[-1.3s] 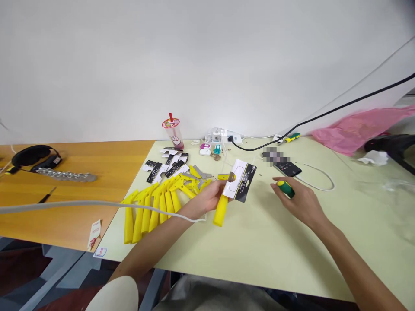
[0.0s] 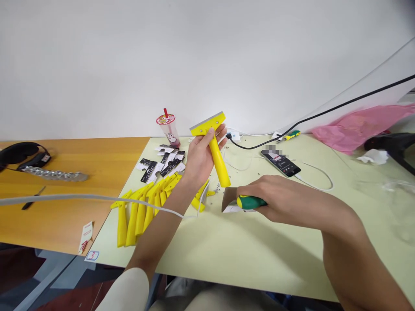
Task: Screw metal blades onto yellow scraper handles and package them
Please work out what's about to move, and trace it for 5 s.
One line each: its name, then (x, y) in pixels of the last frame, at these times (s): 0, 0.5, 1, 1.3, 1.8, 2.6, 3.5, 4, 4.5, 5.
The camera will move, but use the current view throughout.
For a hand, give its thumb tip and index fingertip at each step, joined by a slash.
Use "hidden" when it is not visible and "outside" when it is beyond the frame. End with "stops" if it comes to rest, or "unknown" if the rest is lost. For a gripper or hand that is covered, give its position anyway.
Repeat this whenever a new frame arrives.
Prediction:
yellow scraper with fitted blade: (215, 149) (224, 155) (228, 157) (231, 155) (229, 149) (225, 147) (222, 169) (226, 175) (231, 170) (264, 211)
black and white cardboard sleeve: (230, 200) (226, 188) (228, 184) (223, 179) (236, 159) (223, 140) (219, 146) (222, 187) (217, 168) (228, 183)
green and yellow screwdriver: (250, 202) (252, 190) (259, 187) (253, 191) (250, 179) (263, 158) (240, 173) (246, 175) (248, 175) (266, 201)
left hand: (215, 127)/(219, 124) (220, 134)/(226, 130) (225, 137)/(222, 124) (233, 136)/(230, 124) (232, 143)/(227, 144) (225, 137)/(222, 134) (204, 122)/(216, 141) (218, 172)/(221, 170) (211, 159)/(215, 159) (219, 164)/(230, 171)
right hand: (264, 202)/(240, 209) (261, 193)/(251, 198) (271, 189)/(253, 192) (275, 188)/(248, 186) (272, 170)/(246, 172) (235, 160)/(243, 138) (223, 184)/(227, 181) (243, 176)/(229, 175) (244, 175)/(231, 169) (247, 208)/(253, 201)

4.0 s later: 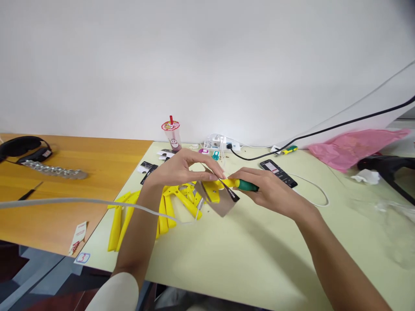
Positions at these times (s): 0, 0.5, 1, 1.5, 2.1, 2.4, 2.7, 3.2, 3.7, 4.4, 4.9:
yellow scraper with fitted blade: (227, 183) (231, 179) (261, 222) (303, 250) (300, 266) (311, 262) (308, 255) (305, 243) stops
black and white cardboard sleeve: (222, 195) (217, 176) (227, 191) (280, 202) (279, 217) (288, 218) (292, 218) (297, 217) (305, 217) stops
green and yellow screwdriver: (245, 185) (247, 185) (264, 212) (311, 246) (298, 253) (311, 252) (296, 236) (270, 208) (215, 175) (194, 172) (198, 162)
yellow scraper handle: (115, 226) (115, 226) (115, 226) (115, 226) (115, 226) (115, 226) (115, 226) (111, 220) (136, 185) (178, 183) (178, 184)
left hand: (220, 180)/(223, 178) (213, 167)/(217, 168) (220, 173)/(230, 180) (266, 205)/(279, 205) (256, 212)/(275, 213) (210, 191)/(215, 182) (111, 201)/(108, 196) (118, 209)/(112, 198) (135, 172)/(135, 159) (177, 173)/(178, 168) (176, 174)/(177, 168)
right hand: (242, 186)/(229, 184) (243, 185)/(231, 179) (245, 218)/(251, 212) (285, 235)/(293, 235) (293, 250)/(285, 227) (299, 247)/(293, 229) unknown

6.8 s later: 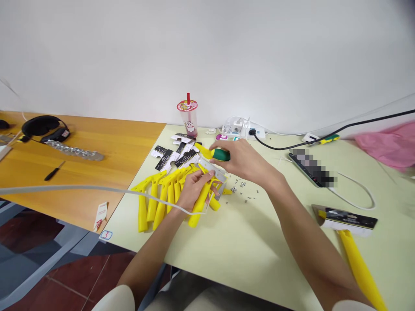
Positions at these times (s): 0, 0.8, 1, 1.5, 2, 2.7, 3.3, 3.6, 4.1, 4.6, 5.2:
green and yellow screwdriver: (220, 155) (277, 131) (268, 132) (231, 157) (224, 160) (221, 162) (223, 157) stops
yellow scraper handle: (201, 200) (206, 204) (206, 205) (206, 205) (206, 204) (207, 200) (208, 197) stops
metal scraper blade: (213, 169) (222, 177) (223, 178) (223, 178) (224, 181) (226, 179) (224, 174) stops
yellow plastic clamp plate: (204, 151) (263, 118) (244, 134) (227, 173) (223, 176) (216, 172) (221, 175) stops
left hand: (218, 172)/(214, 177) (228, 180)/(219, 187) (228, 179)/(221, 187) (230, 183)/(224, 184) (229, 182)/(226, 184) (226, 177)/(222, 181) stops
right hand: (214, 160)/(213, 157) (276, 86)/(275, 118) (243, 116)/(246, 130) (223, 170)/(233, 170) (216, 172)/(227, 170) (214, 170)/(226, 168) (214, 165)/(227, 163) (213, 169)/(227, 163) (216, 168)/(229, 165) (216, 169)/(223, 166) (216, 167)/(226, 160)

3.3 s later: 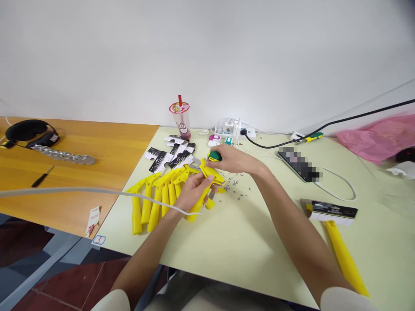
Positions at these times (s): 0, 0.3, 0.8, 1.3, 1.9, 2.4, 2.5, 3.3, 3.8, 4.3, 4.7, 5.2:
green and yellow screwdriver: (215, 156) (214, 158) (216, 158) (215, 158) (214, 155) (215, 154) (216, 153) (214, 155) (215, 154) (261, 167) (278, 186) (274, 187)
metal scraper blade: (216, 173) (216, 173) (217, 173) (216, 174) (216, 173) (217, 173) (217, 173) (216, 173) (217, 172) (209, 166) (213, 170) (215, 170)
left hand: (216, 175)/(216, 180) (216, 174)/(216, 181) (215, 174)/(215, 179) (217, 176)/(215, 179) (216, 175)/(217, 180) (215, 176)/(217, 177) (215, 177)/(216, 176) (216, 178)/(217, 179) (217, 178)/(215, 179) (213, 172)/(209, 175) (218, 177)/(210, 179) (220, 177)/(214, 179)
right hand: (206, 165)/(218, 162) (205, 169)/(218, 162) (208, 168)/(221, 164) (208, 168)/(215, 166) (208, 166)/(217, 160) (206, 166)/(215, 161) (207, 165)/(216, 161) (204, 169)/(214, 161) (202, 167)/(216, 160) (251, 148)/(250, 154) (296, 170)/(288, 177) (286, 177)/(287, 180)

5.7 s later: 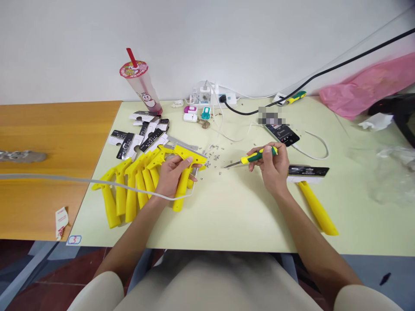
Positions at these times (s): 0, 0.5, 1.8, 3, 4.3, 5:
green and yellow screwdriver: (252, 158) (255, 158) (255, 159) (250, 159) (229, 165) (227, 180)
yellow scraper handle: (184, 182) (183, 182) (190, 186) (190, 185) (188, 192) (188, 193)
metal scraper blade: (191, 150) (191, 151) (199, 155) (200, 156) (204, 164) (204, 165)
yellow plastic clamp plate: (191, 155) (191, 156) (198, 159) (199, 160) (202, 168) (203, 169)
left hand: (197, 159)/(194, 159) (197, 160)/(195, 158) (202, 160)/(203, 164) (202, 162)/(201, 165) (207, 171)/(208, 172) (203, 162)/(214, 171)
right hand: (266, 147)/(266, 149) (267, 147)/(269, 149) (275, 150)/(273, 152) (262, 154)/(266, 154) (240, 163)/(246, 161) (228, 189)/(236, 182)

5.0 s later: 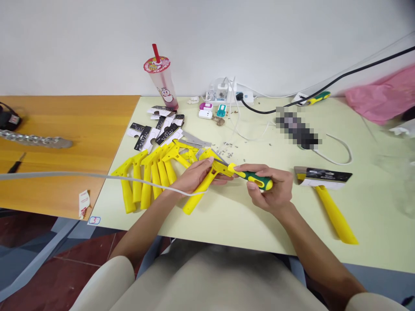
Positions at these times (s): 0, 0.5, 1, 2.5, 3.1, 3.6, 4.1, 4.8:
green and yellow screwdriver: (245, 175) (270, 164) (257, 160) (259, 161) (255, 161) (267, 160) (266, 151) (327, 61)
yellow scraper handle: (202, 187) (200, 184) (199, 180) (200, 181) (198, 183) (197, 185) (195, 185) (236, 120)
metal scraper blade: (219, 160) (217, 156) (214, 153) (214, 154) (215, 155) (215, 157) (212, 153) (253, 52)
yellow plastic clamp plate: (218, 164) (216, 161) (212, 157) (213, 158) (214, 159) (213, 160) (210, 157) (249, 65)
left hand: (219, 157)/(228, 167) (214, 155)/(221, 164) (208, 151)/(215, 156) (212, 156)/(211, 162) (221, 162)/(219, 162) (224, 165)/(220, 164) (221, 161)/(219, 159) (263, 69)/(259, 65)
right hand: (244, 185)/(255, 177) (286, 155)/(287, 156) (259, 151)/(267, 151) (267, 155)/(274, 156) (263, 156)/(271, 158) (277, 154)/(284, 156) (262, 148)/(257, 151) (320, 28)/(291, 75)

